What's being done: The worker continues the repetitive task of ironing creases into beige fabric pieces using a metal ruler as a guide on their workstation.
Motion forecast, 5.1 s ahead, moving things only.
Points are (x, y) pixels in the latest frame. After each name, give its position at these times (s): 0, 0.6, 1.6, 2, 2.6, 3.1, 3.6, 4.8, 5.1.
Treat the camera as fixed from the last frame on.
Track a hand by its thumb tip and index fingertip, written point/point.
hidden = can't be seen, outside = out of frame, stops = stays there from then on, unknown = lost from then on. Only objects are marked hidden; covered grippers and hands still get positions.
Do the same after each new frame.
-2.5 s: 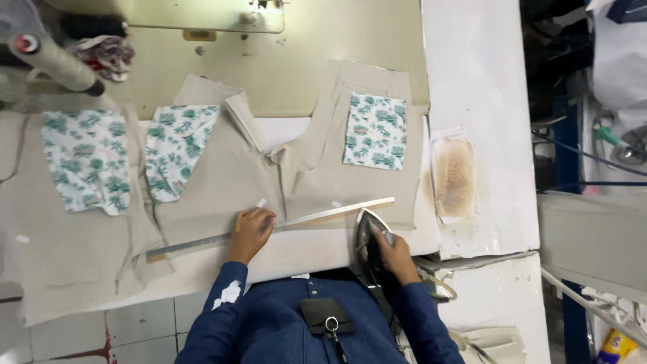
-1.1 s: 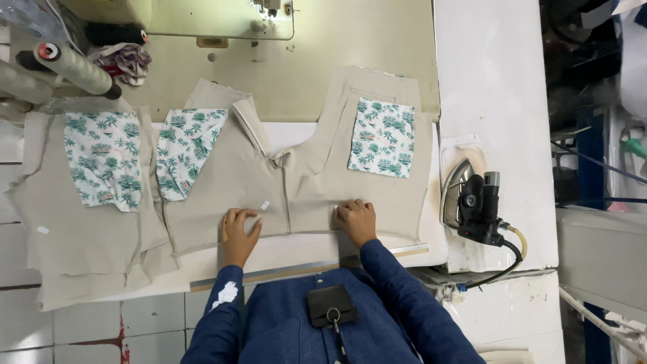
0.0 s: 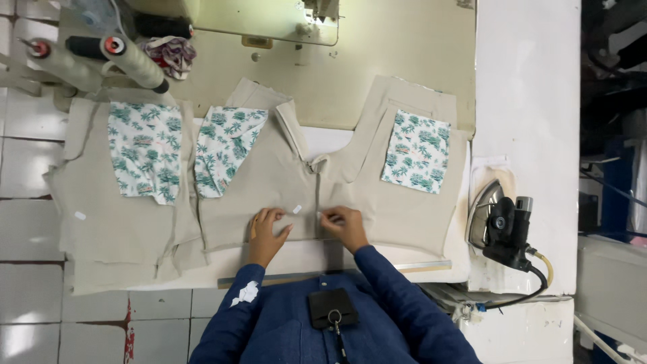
black steam iron: (499, 225) (499, 225) (499, 225) (499, 225) (499, 225) (499, 225) (499, 225) (417, 213) (401, 148)
beige shorts with floral pockets: (323, 187) (323, 187) (323, 187) (325, 188) (329, 174) (317, 139) (296, 195) stops
left hand: (293, 231)/(286, 221) (292, 232)/(287, 221) (287, 191)/(283, 186) (253, 134)/(253, 120) (272, 109)/(267, 101) (254, 109)/(254, 99) (305, 264)/(328, 250) (287, 238)/(248, 243) (306, 240)/(265, 241)
right hand: (319, 223)/(322, 221) (296, 222)/(301, 214) (267, 234)/(274, 231) (407, 138)/(412, 111) (407, 115)/(421, 92) (377, 155)/(376, 140) (327, 277)/(344, 231) (406, 207)/(412, 212) (388, 128)/(403, 144)

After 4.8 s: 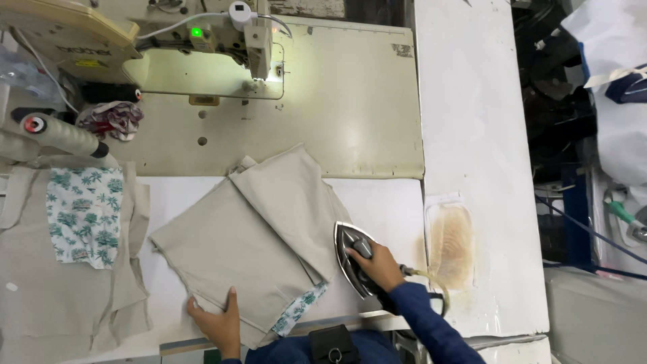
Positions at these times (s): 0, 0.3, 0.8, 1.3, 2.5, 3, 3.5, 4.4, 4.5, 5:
black steam iron: (359, 261) (335, 198) (431, 263) (451, 270) stops
long metal ruler: (288, 334) (288, 334) (288, 334) (288, 334) (288, 334) (288, 334) (288, 334) (285, 332) (289, 331) (322, 288)
beige shorts with floral pockets: (253, 243) (251, 241) (236, 247) (286, 217) outside hidden hidden hidden hidden hidden
beige shorts with floral pockets: (71, 258) (71, 258) (71, 258) (71, 258) (71, 258) (155, 255) (278, 228) (278, 243) stops
left hand: (233, 295)/(191, 304) (249, 297)/(209, 300) (218, 302)/(172, 302) (305, 277)/(300, 255) (83, 264)/(76, 282) (205, 314)/(249, 315) (157, 266)/(161, 258) (216, 327)/(206, 325) (255, 347)/(250, 331) (294, 285)/(287, 278)
right hand: (348, 256)/(358, 259) (325, 177)/(342, 192) (420, 250)/(428, 254) (340, 266)/(351, 271) outside (239, 271)/(240, 277) (437, 235)/(421, 220) (350, 326)/(350, 306) (347, 332)/(348, 319) (378, 301)/(375, 295)

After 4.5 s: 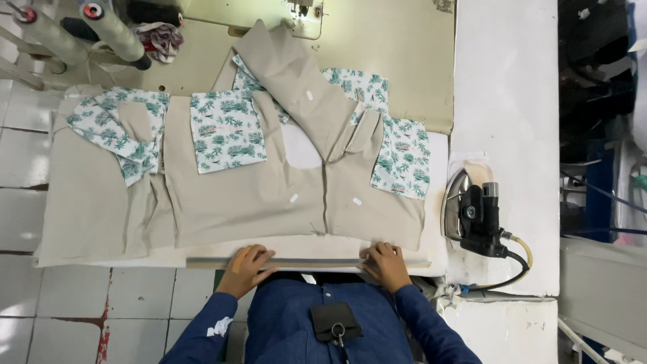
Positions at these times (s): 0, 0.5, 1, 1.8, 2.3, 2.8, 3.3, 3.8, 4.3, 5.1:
black steam iron: (472, 213) (472, 213) (472, 213) (473, 212) (451, 263) (399, 256) (367, 250) (366, 250) (354, 247) (321, 238)
long metal ruler: (309, 263) (344, 227) (307, 219) (309, 221) stops
left hand: (277, 273)/(273, 259) (318, 222)/(312, 214) (379, 259)/(385, 247) (400, 247)/(399, 247) (402, 248)/(400, 247) (340, 238)/(336, 235) (316, 239)/(319, 237) (322, 238)/(321, 236) (326, 228)/(321, 231) (278, 241)/(271, 241)
right hand: (363, 274)/(365, 262) (396, 247)/(394, 242) (407, 248)/(410, 242) (475, 185)/(478, 197) (434, 274)/(440, 274) (386, 273)/(391, 267) (353, 265)/(362, 259) (352, 264)/(361, 261) (340, 265)/(349, 257) (312, 262)/(322, 252)

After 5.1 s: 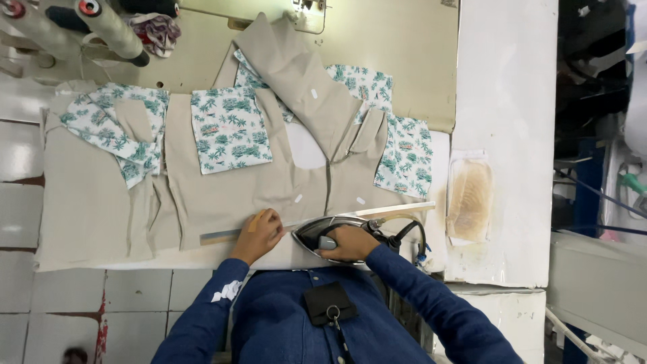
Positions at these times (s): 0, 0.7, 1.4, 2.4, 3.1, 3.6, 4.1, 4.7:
black steam iron: (332, 240) (301, 243) (261, 243) (234, 245) (224, 248) (453, 229) (480, 231) (480, 231)
long metal ruler: (318, 220) (323, 221) (312, 222) (322, 220) (322, 220) (318, 219) (324, 212) (261, 238)
beige shorts with floral pockets: (311, 179) (311, 179) (311, 179) (311, 179) (311, 179) (311, 179) (311, 179) (312, 164)
left hand: (284, 239)/(277, 238) (265, 236)/(258, 237) (211, 244)/(203, 246) (142, 285)/(139, 279) (157, 265)/(153, 255) (289, 225)/(287, 222) (312, 230)/(310, 216) (212, 199)/(218, 195)
right hand: (321, 261)/(329, 250) (281, 263)/(297, 255) (236, 262)/(254, 253) (205, 269)/(223, 253) (196, 280)/(217, 261) (468, 204)/(465, 226) (368, 232)/(360, 204) (257, 131)/(282, 115)

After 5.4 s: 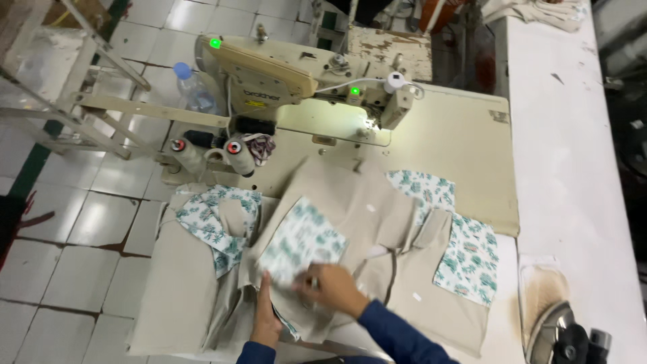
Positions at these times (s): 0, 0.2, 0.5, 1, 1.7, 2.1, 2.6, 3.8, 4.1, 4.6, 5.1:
long metal ruler: (354, 352) (354, 352) (354, 352) (354, 352) (354, 352) (354, 352) (354, 352) outside (363, 342) (403, 334) (410, 329)
beige shorts with floral pockets: (364, 248) (376, 265) (423, 279) (437, 280) (413, 278) (375, 246) (368, 249) (368, 270) stops
left hand: (265, 274)/(270, 278) (319, 297)/(316, 314) (455, 304)/(441, 330) (435, 208)/(430, 196) (301, 234)/(285, 229) (295, 271)/(270, 264) (264, 274)/(258, 280) (335, 360)/(332, 354) (327, 325)/(320, 317) (368, 321)/(360, 312) (460, 357)/(460, 353)
right hand: (294, 291)/(297, 287) (341, 311)/(317, 344) (413, 326)/(402, 321) (480, 338)/(468, 329) (528, 246)/(542, 227) (459, 287)/(478, 277) (481, 297)/(483, 300) outside/(384, 361) (403, 337)/(398, 331) (473, 355)/(474, 345) outside/(473, 350)

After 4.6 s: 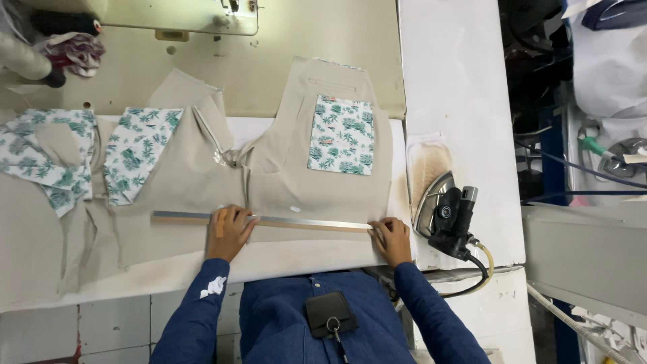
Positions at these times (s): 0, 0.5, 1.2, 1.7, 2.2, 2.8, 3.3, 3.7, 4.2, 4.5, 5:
black steam iron: (446, 214) (446, 214) (444, 216) (405, 256) (355, 252) (343, 253) (364, 256) (369, 260) (378, 254) (355, 250) (329, 249)
long metal ruler: (271, 221) (279, 217) (289, 218) (290, 219) (281, 224) (271, 227) (274, 224) (275, 223) (278, 224) (276, 221) (270, 223)
left hand: (260, 225)/(250, 219) (358, 240)/(358, 236) (356, 239)/(362, 239) (360, 237)/(361, 238) (302, 238)/(295, 237) (297, 235)/(289, 235) (328, 235)/(321, 235) (335, 237)/(336, 234) (338, 238)/(342, 232) (313, 239)/(310, 236) (277, 239)/(271, 236)
right hand: (372, 236)/(372, 227) (367, 245)/(371, 231) (463, 185)/(470, 192) (396, 266)/(402, 259) (344, 270)/(354, 261) (328, 267)/(338, 260) (349, 270)/(358, 260) (357, 276)/(364, 267) (365, 266)/(374, 258) (344, 264)/(352, 258) (308, 261)/(320, 253)

